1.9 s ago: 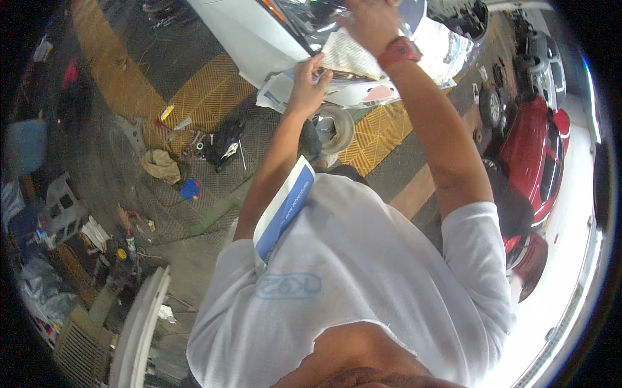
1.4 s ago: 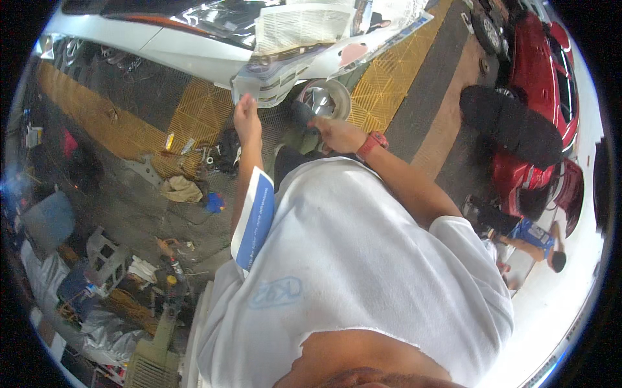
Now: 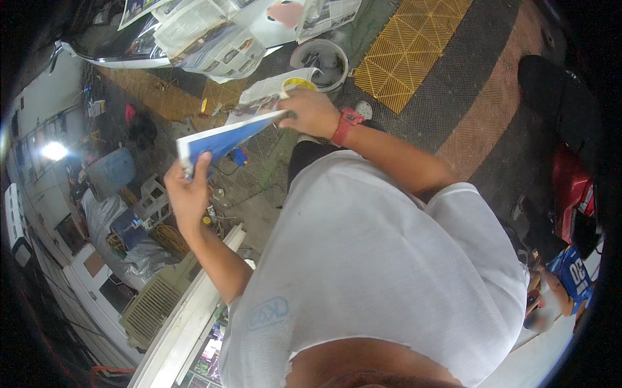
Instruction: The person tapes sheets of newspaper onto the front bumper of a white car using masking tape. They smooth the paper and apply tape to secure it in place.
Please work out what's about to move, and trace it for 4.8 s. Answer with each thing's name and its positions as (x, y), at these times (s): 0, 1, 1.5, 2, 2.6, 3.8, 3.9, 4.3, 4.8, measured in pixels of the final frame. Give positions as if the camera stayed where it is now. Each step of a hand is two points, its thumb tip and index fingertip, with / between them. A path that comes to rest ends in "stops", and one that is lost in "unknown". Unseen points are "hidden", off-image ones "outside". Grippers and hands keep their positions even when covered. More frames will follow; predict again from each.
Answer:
roll of masking tape: (298, 88) (288, 176) (298, 216) (317, 218) hidden hidden hidden (346, 181) hidden
newspaper sheet with blue and brown advert: (238, 128) (270, 218) (300, 244) (312, 251) (323, 260) (307, 246) (309, 245) (339, 238) (342, 220)
left hand: (203, 153)/(200, 153) (254, 213)/(242, 204) (292, 218)/(285, 215) (298, 223)/(276, 213) (311, 228)/(299, 219) (269, 261)/(258, 254) (263, 250)/(242, 238) (325, 211)/(317, 212) (322, 216)/(316, 217)
right hand: (280, 127)/(281, 111) (292, 190)/(276, 164) (303, 221)/(298, 207) (324, 215)/(327, 207) (311, 225)/(307, 211) (337, 190)/(344, 186) (341, 194)/(347, 188) (345, 199)/(340, 188) (349, 184)/(343, 177)

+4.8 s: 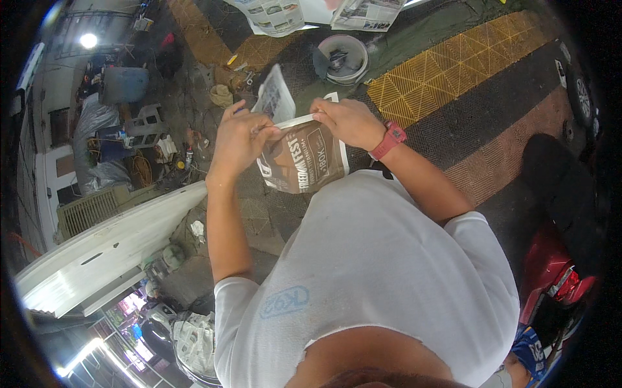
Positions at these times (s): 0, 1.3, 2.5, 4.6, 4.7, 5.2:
roll of masking tape: hidden (365, 10) hidden (356, 65) (356, 63) (365, 43)
newspaper sheet with blue and brown advert: (294, 150) (306, 67) (341, 1) (306, 33) (306, 33) (329, 21)
left hand: (277, 131)/(271, 130) (320, 57)/(327, 31) (345, 16)/(347, 25) (273, 48)/(275, 50) (272, 48)/(275, 49) (281, 27)/(282, 22)
right hand: (317, 117)/(314, 112) (346, 34)/(347, 27) (290, 7)/(282, 6) (352, 52)/(357, 51) (353, 51)/(358, 50) (373, 38)/(370, 34)

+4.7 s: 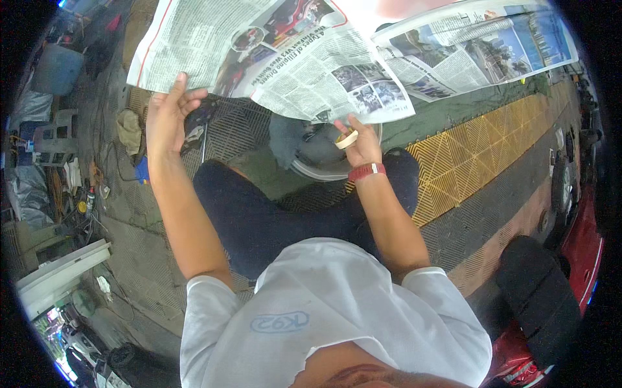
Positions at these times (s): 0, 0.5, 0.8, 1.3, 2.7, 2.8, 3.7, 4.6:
roll of masking tape: (347, 139) (374, 103) (380, 100) (313, 85) (354, 76) (351, 75) (340, 50) (335, 39)
newspaper sheet with blue and brown advert: (272, 53) (330, 41) (344, 37) (350, 43) (322, 55) (313, 55) (282, 56) (279, 58)
left hand: (182, 74)/(191, 77) (223, 26)/(231, 19) (280, 18)/(282, 19) (285, 31)/(285, 23) (274, 58)/(275, 60) (273, 60)/(273, 59) (269, 74)/(284, 65) (287, 93)/(288, 74)
right hand: (351, 115)/(355, 113) (395, 100)/(388, 89) (405, 96)/(398, 85) (289, 86)/(295, 71) (308, 84)/(313, 70) (306, 82)/(310, 69) (297, 73)/(296, 58) (291, 71)/(293, 68)

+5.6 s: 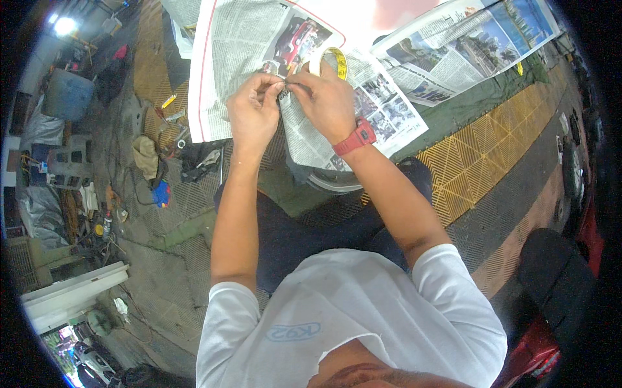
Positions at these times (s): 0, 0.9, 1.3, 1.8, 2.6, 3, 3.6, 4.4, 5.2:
roll of masking tape: (329, 65) (319, 62) (321, 62) (333, 69) (340, 70) (337, 72) (339, 73) (338, 76) (307, 86)
newspaper sheet with blue and brown advert: (296, 68) (289, 63) (289, 63) (277, 75) (302, 71) (307, 67) (314, 73) (319, 78) (315, 81)
left hand: (280, 83)/(279, 81) (273, 80)/(270, 82) (245, 85)/(240, 87) (268, 105)/(249, 108) (293, 76)/(290, 67) (289, 82)/(290, 73) (294, 76)/(294, 72) (287, 68)/(283, 67) (291, 83)/(289, 73)
right hand: (292, 88)/(292, 78) (286, 86)/(288, 80) (284, 84)/(289, 81) (300, 91)/(293, 74) (315, 91)/(306, 71) (312, 93)/(305, 72) (312, 94)/(309, 71) (313, 97)/(311, 70) (303, 100)/(315, 78)

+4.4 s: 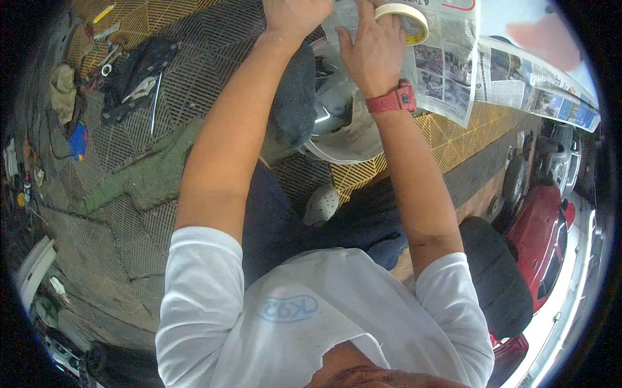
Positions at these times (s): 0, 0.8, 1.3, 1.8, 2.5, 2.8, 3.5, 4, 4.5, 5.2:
roll of masking tape: (401, 24) (352, 14) (353, 14) (350, 17) hidden hidden hidden hidden (359, 35) (367, 42)
left hand: outside (334, 0)/outside (339, 25)/outside (338, 7)/outside outside outside outside outside outside (350, 5)/outside
right hand: (346, 30)/outside (340, 31)/(365, 10) (340, 36)/(366, 1) (341, 37)/(363, 4) outside/(363, 12) outside/(361, 21) outside/(363, 17) outside/(364, 15) (379, 10)/(369, 18) (367, 51)/(394, 34)

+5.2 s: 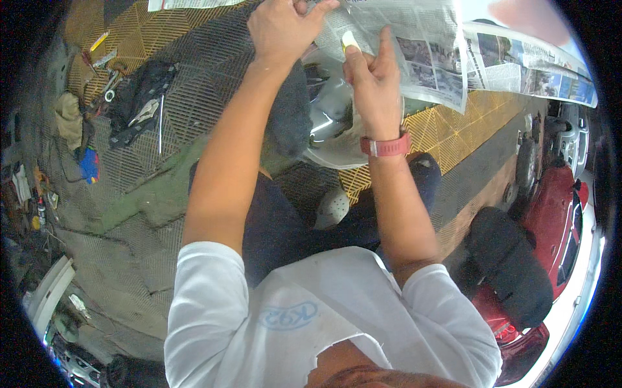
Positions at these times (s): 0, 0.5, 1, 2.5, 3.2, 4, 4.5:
roll of masking tape: (350, 44) (347, 55) hidden (326, 45) (342, 52) (371, 36) (366, 41)
left hand: (327, 9)/(302, 2) (313, 7)/(310, 7) outside outside (323, 14)/(315, 15) outside outside
right hand: (350, 53)/(377, 31) (334, 57)/(343, 48) (330, 1)/(333, 9) (345, 13)/(352, 18) (328, 51)/(331, 51) outside outside/(341, 0)

